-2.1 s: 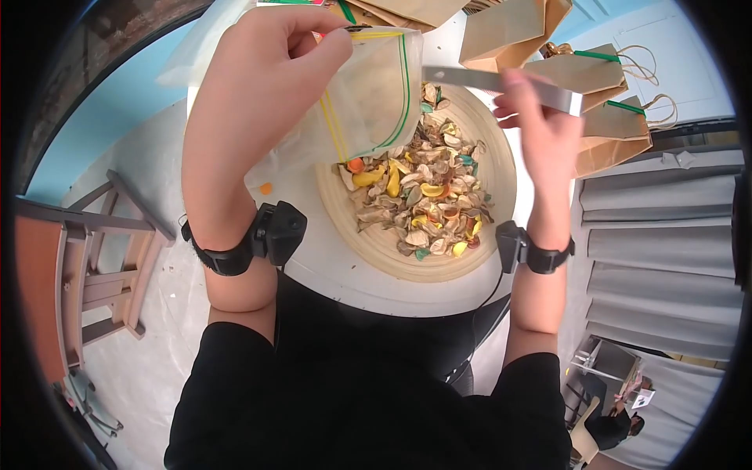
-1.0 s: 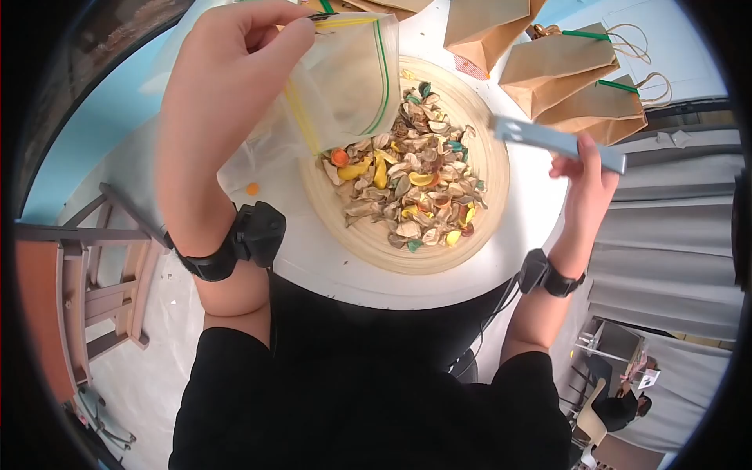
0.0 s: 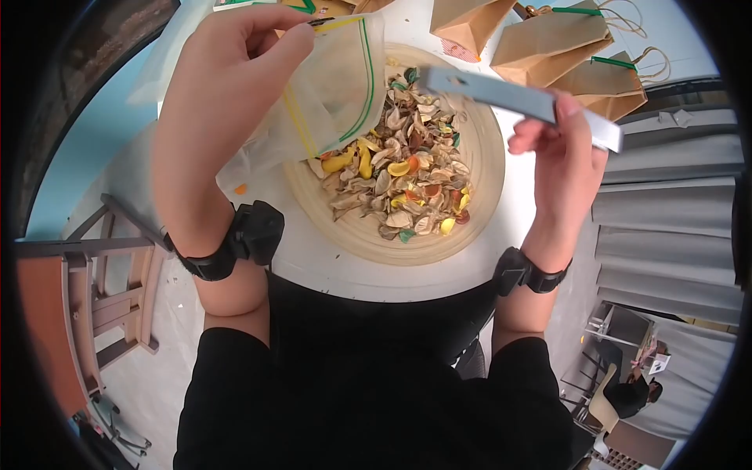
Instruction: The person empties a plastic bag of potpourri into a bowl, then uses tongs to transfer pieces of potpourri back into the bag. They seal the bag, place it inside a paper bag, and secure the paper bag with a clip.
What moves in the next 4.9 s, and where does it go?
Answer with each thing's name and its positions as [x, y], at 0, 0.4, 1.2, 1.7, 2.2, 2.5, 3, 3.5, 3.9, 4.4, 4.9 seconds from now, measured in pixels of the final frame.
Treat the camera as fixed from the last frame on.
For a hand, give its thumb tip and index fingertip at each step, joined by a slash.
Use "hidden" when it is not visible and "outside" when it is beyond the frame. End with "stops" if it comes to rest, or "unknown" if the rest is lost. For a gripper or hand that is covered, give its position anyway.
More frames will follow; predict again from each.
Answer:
clear zip bag with green and yellow seal: [302, 101] [289, 97] [299, 100] [288, 98] [286, 101] [286, 98] [265, 95] [289, 93] [299, 96] [263, 86] [276, 85]
metal tongs: [519, 101] [509, 110] [496, 79] [499, 110] [480, 105] [478, 54] [519, 148] [480, 140] [479, 58] hidden hidden
left hand: [306, 32]/[299, 30] [283, 25]/[285, 25] [297, 30]/[294, 29] [280, 27]/[282, 29] [283, 29]/[270, 57] [279, 21]/[281, 40] [254, 19]/[259, 41] [276, 26]/[278, 24] [291, 28]/[292, 25] outside/[241, 14] [232, 14]/[241, 10]
right hand: [558, 100]/[528, 93] [534, 104]/[517, 96] [539, 77]/[516, 61] [528, 101]/[512, 110] [502, 92]/[485, 98] [541, 47]/[502, 42] [548, 140]/[533, 148] [500, 127]/[485, 130] [545, 56]/[509, 50] [420, 215]/[424, 176] [463, 254]/[472, 217]

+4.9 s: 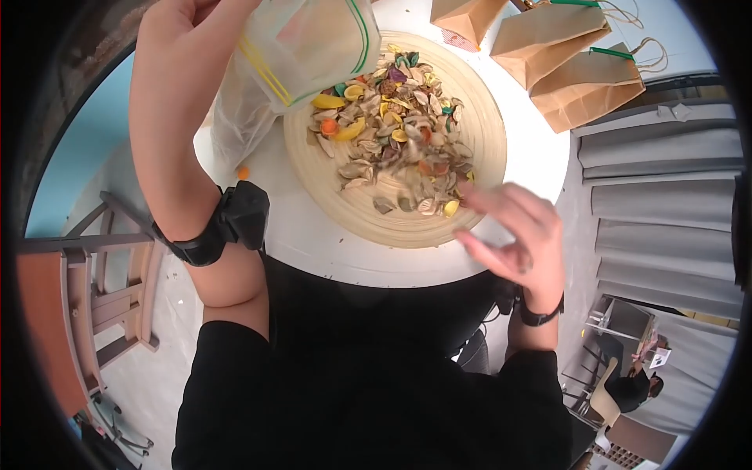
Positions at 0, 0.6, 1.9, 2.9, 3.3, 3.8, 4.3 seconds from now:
clear zip bag with green and yellow seal: [282, 65] [293, 59] [360, 78] [361, 72] stops
metal tongs: hidden [532, 164] [505, 93] [508, 99] [502, 94] [514, 76] [486, 90]
left hand: outside outside [360, 33]/[354, 25] [350, 19]/[345, 13] stops
right hand: [468, 233]/[476, 194] [529, 171]/[529, 147] [522, 82]/[501, 87] [528, 86]/[509, 105] [514, 82]/[496, 94] [555, 75]/[520, 64] [501, 79]/[485, 91]

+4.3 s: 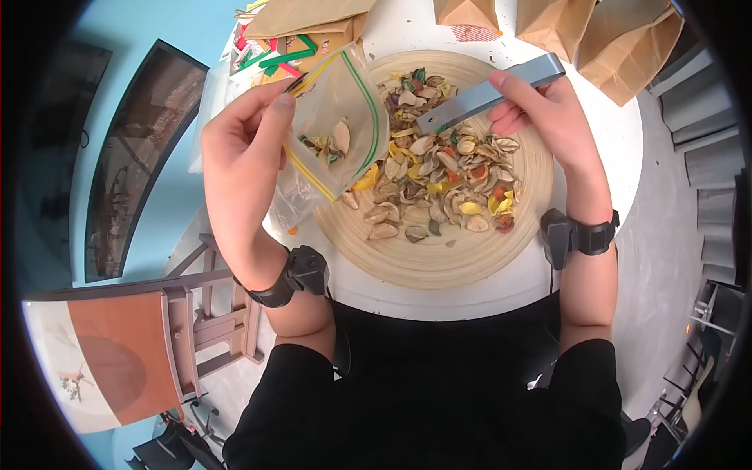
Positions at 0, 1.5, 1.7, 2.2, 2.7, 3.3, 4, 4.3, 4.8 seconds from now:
clear zip bag with green and yellow seal: [327, 136] [317, 138] [316, 137] [302, 139] [270, 133] [258, 138] [284, 130] [290, 130] [296, 140]
metal tongs: [489, 93] [473, 96] [480, 89] [446, 61] [440, 131] [383, 95] [520, 82] [532, 92] [497, 102]
left hand: [287, 99]/[292, 90] [274, 101]/[281, 91] [277, 100]/[283, 91] [248, 103]/[257, 93] [192, 120]/[200, 107] [183, 122]/[195, 112] [211, 104]/[223, 97] [223, 103]/[233, 95] [251, 103]/[260, 96]
right hand: [497, 75]/[494, 93] [479, 80]/[471, 92] [490, 69]/[479, 86] [485, 45]/[460, 37] [418, 156]/[418, 115] [369, 116]/[380, 91] [529, 70]/[525, 69] [544, 64]/[542, 82] [512, 74]/[499, 89]

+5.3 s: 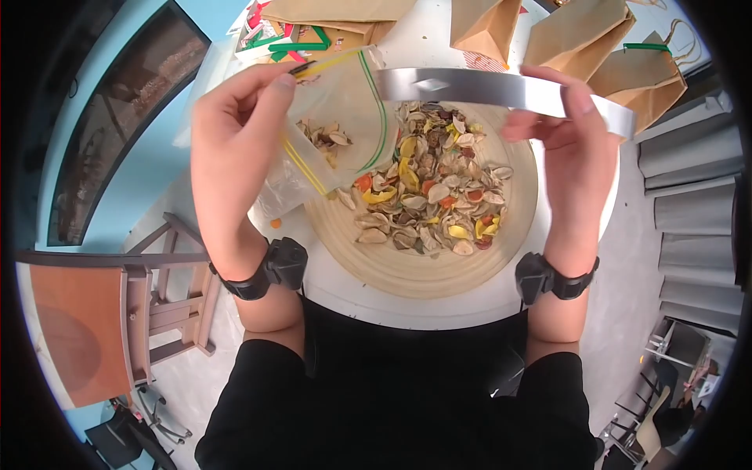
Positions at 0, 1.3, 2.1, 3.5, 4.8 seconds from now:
clear zip bag with green and yellow seal: [323, 132] [324, 137] [318, 138] [336, 127] [336, 121]
metal tongs: [508, 90] [512, 110] [518, 108] [540, 121] [578, 147]
right hand: [574, 84]/[524, 69] [542, 105]/[524, 95] [547, 102]/[531, 90] [558, 107]/[548, 109] [581, 126]/[581, 147]

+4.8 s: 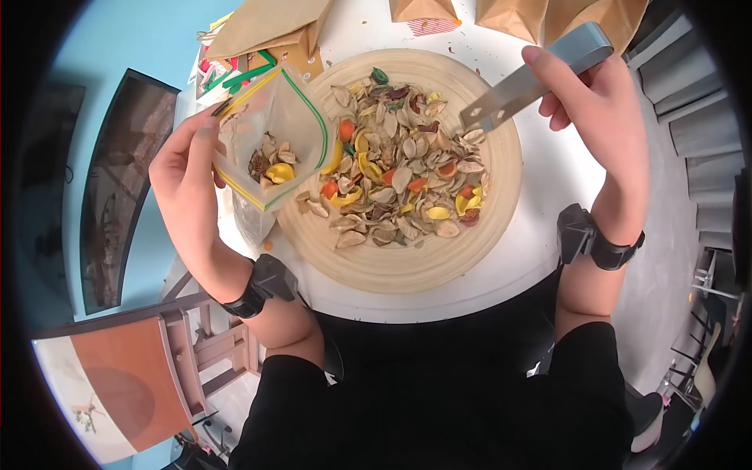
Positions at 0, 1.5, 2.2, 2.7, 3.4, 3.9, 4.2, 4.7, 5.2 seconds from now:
clear zip bag with green and yellow seal: [270, 143] [274, 157] [274, 157] [178, 186] [202, 189] [243, 195] [244, 200] [196, 214] [198, 180]
metal tongs: [535, 80] [450, 79] [376, 95] [435, 212] [434, 63] [418, 92] [337, 127] [405, 50] [410, 47]
left hand: [209, 120]/[216, 111] [224, 122]/[233, 114] [222, 125]/[232, 115] [98, 199]/[105, 178] [126, 182]/[137, 162] [201, 165]/[212, 147] [200, 152]/[212, 138] [118, 201]/[126, 179] [137, 185]/[150, 178]
right hand: [526, 53]/[541, 79] [461, 53]/[466, 72] [407, 64]/[393, 61] [398, 229]/[402, 188] [448, 43]/[452, 55] [411, 86]/[412, 86] [353, 115]/[354, 85] [474, 13]/[449, 21] [468, 12]/[449, 21]

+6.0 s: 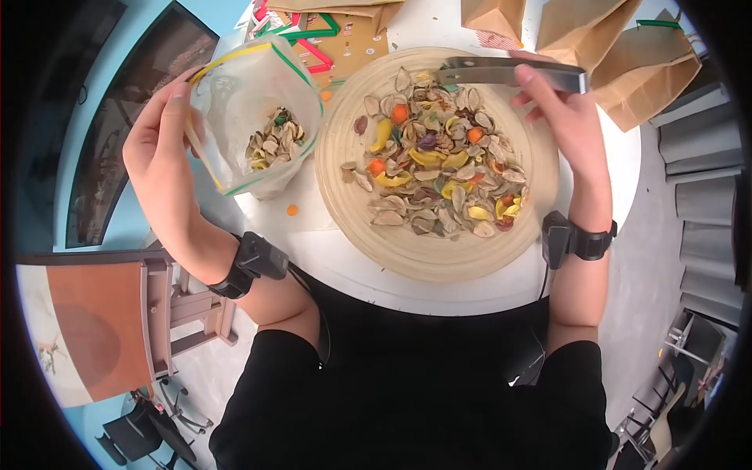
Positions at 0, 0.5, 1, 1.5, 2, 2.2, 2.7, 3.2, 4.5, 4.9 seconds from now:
clear zip bag with green and yellow seal: [256, 120] [284, 134] [289, 131] [186, 216] [496, 379] [517, 369] [505, 398] [546, 436] [550, 389] [522, 347]
metal tongs: [512, 73] [550, 81] [526, 111] [518, 118] stops
left hand: [181, 86]/[195, 75] [306, 208]/[239, 82] [289, 192]/[258, 131] [59, 265]/[87, 212] [168, 403]/[264, 322] [150, 334]/[264, 278] [393, 416]/[371, 379] [505, 413]/[483, 414] [527, 357]/[517, 356] [541, 349]/[541, 339]
right hand: [523, 70]/[515, 64] [588, 74]/[565, 83] [562, 116]/[566, 130] [620, 119]/[621, 84] [676, 289]/[616, 269] [689, 296]/[621, 296] [648, 314]/[620, 309] [638, 443]/[663, 363] [618, 431]/[596, 298] [621, 388]/[588, 281]

